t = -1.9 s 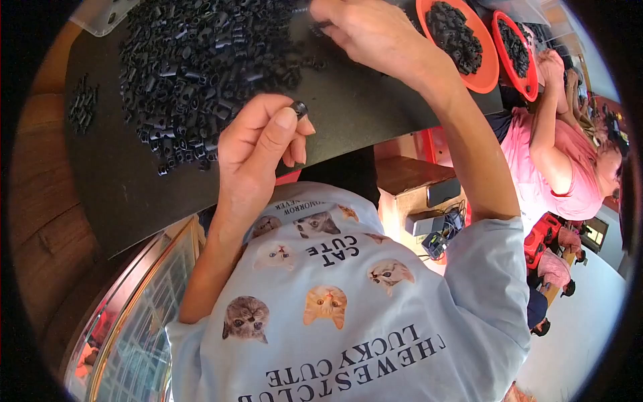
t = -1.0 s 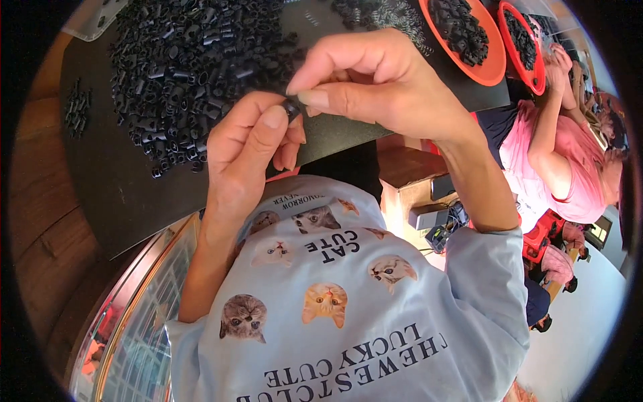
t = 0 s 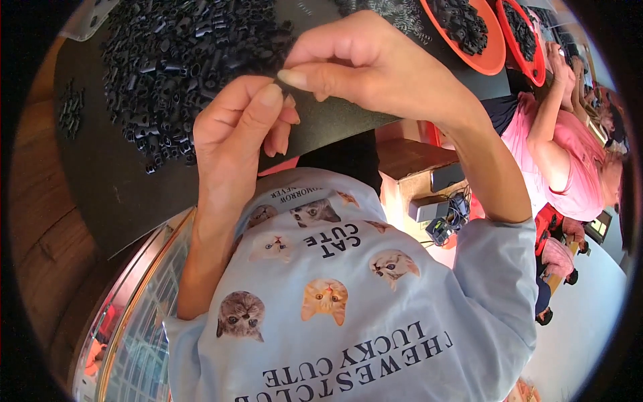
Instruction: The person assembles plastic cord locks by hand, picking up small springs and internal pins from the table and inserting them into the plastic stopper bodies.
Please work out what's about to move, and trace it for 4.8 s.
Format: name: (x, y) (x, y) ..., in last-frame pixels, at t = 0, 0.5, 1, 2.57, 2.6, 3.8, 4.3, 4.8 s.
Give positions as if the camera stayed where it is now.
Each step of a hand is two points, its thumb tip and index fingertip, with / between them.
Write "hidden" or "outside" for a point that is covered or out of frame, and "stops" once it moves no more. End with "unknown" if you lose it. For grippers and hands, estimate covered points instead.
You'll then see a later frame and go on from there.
black plastic cord lock body: (278, 86) (300, 92) hidden hidden hidden hidden hidden hidden
black plastic cord lock body: hidden hidden hidden (293, 38) (293, 45) (277, 90) (270, 90) (282, 97)
small metal spring: hidden hidden hidden hidden hidden (300, 34) (273, 87) hidden
left hand: (269, 87)/(289, 98) (274, 89)/(299, 93) (280, 102)/(301, 106) (279, 97)/(299, 110) (275, 96)/(297, 110) (270, 99)/(292, 93) (260, 102)/(286, 90) (272, 104)/(295, 103)
right hand: (298, 83)/(303, 84) (310, 104)/(332, 79) (440, 10)/(462, 9) (308, 49)/(295, 29) (309, 59)/(294, 37) (307, 46)/(291, 35) (301, 94)/(280, 72) (318, 117)/(289, 84)

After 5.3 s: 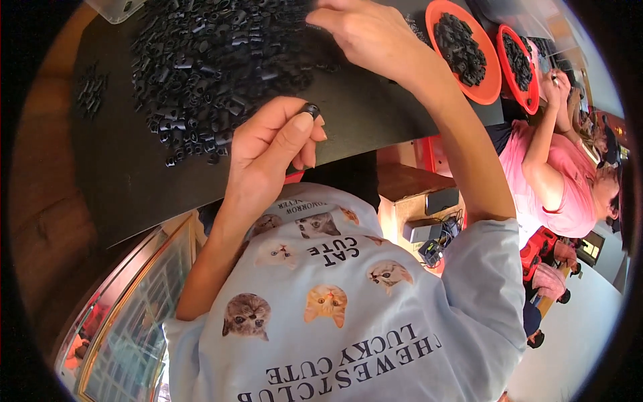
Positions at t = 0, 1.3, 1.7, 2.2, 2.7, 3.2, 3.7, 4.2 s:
black plastic cord lock body: (309, 111) (310, 111) (312, 111) (317, 114) (309, 113) (306, 106) (329, 116) hidden
black plastic cord lock pin: hidden (329, 72) (333, 96) (323, 107) (314, 107) hidden hidden hidden
right hand: (341, 24)/(331, 22) (334, 81)/(338, 71) (341, 96)/(339, 89) (335, 105)/(332, 108) (332, 109)/(340, 112) (323, 104)/(336, 104) (335, 123)/(365, 113) (462, 53)/(479, 61)

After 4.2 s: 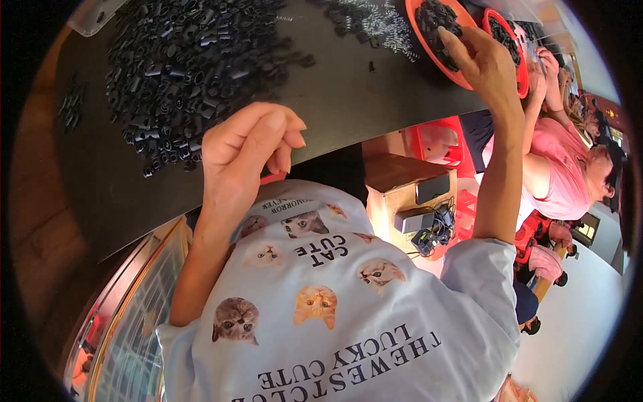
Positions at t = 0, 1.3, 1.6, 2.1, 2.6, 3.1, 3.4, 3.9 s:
black plastic cord lock body: hidden hidden (294, 16) (297, 42) (293, 120) (287, 114) stops
left hand: (274, 114)/(297, 125) (298, 125)/(305, 132) (295, 124)/(304, 132) (280, 110)/(297, 122) (272, 114)/(290, 127) (280, 119)/(291, 117) (276, 115)/(289, 115) (280, 116)/(288, 111)
right hand: (443, 36)/(462, 43) (334, 15)/(319, 4) (312, 16)/(317, 13) (313, 43)/(309, 36) (304, 128)/(292, 112) outside outside (304, 61)/(301, 56)

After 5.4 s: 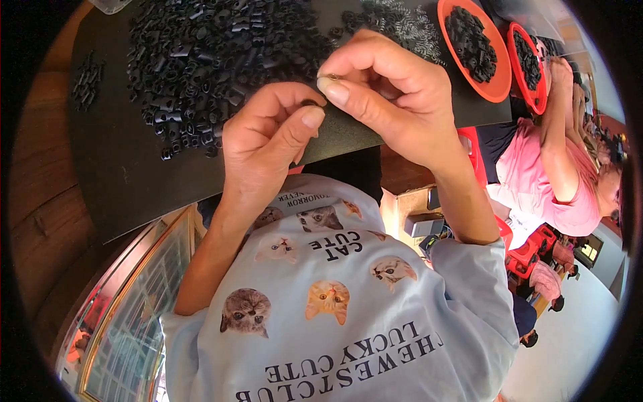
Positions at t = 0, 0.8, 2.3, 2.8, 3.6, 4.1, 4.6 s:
small metal spring: (328, 77) (321, 100) hidden hidden hidden hidden hidden
left hand: (314, 109)/(318, 101) (328, 121)/(309, 68) (315, 112)/(328, 106) (307, 106)/(321, 111) stops
right hand: (325, 90)/(326, 79) (324, 89)/(323, 85) (330, 101)/(332, 93) (338, 110)/(320, 83) (369, 70)/(367, 53) (356, 85)/(355, 72) (368, 61)/(367, 49)

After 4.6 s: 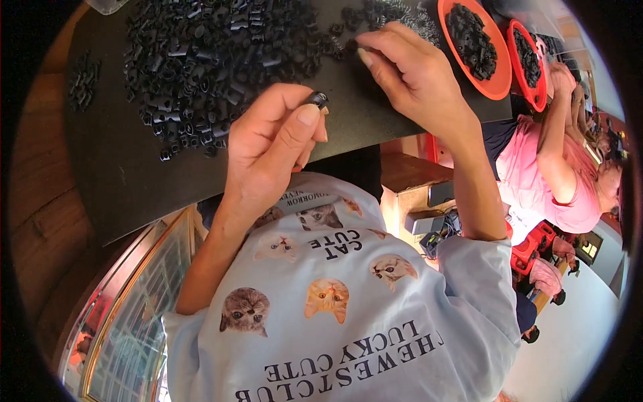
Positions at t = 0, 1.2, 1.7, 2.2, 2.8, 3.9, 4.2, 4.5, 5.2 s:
black plastic cord lock pin: hidden hidden hidden hidden (339, 63) (335, 90) (327, 96) (324, 97) (318, 92)
right hand: (368, 58)/(367, 45) (368, 59)/(351, 43) (352, 63)/(356, 57) (349, 59)/(355, 48) (351, 72)/(357, 61) (349, 90)/(341, 84) (343, 94)/(336, 93) (340, 99)/(335, 100) (333, 95)/(334, 99)

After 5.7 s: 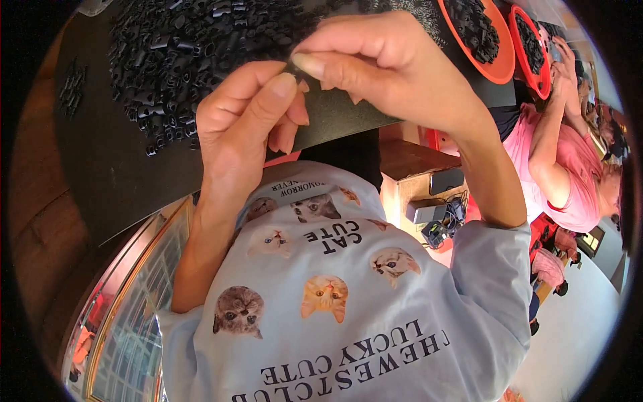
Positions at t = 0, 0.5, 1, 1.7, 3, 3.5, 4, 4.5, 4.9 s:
black plastic cord lock body: (293, 72) (312, 77) hidden hidden hidden hidden hidden hidden hidden
black plastic cord lock body: hidden hidden hidden hidden (322, 60) (308, 97) (311, 97) (304, 92) (303, 90)
small metal spring: hidden (323, 26) (323, 26) (323, 26) (323, 26) (323, 26) (323, 36) (323, 47) hidden
left hand: (285, 78)/(303, 80) (266, 80)/(311, 83) (279, 89)/(307, 98) (306, 100)/(322, 108) (304, 89)/(318, 114) (297, 91)/(306, 121) (302, 96)/(308, 121) (294, 94)/(307, 108) (291, 92)/(307, 106)
right hand: (309, 80)/(319, 75) (318, 93)/(343, 72) (443, 23)/(460, 23) outside (332, 69)/(321, 52) (377, 58)/(368, 39) (337, 34)/(331, 19) (335, 59)/(336, 52) (322, 98)/(312, 81)

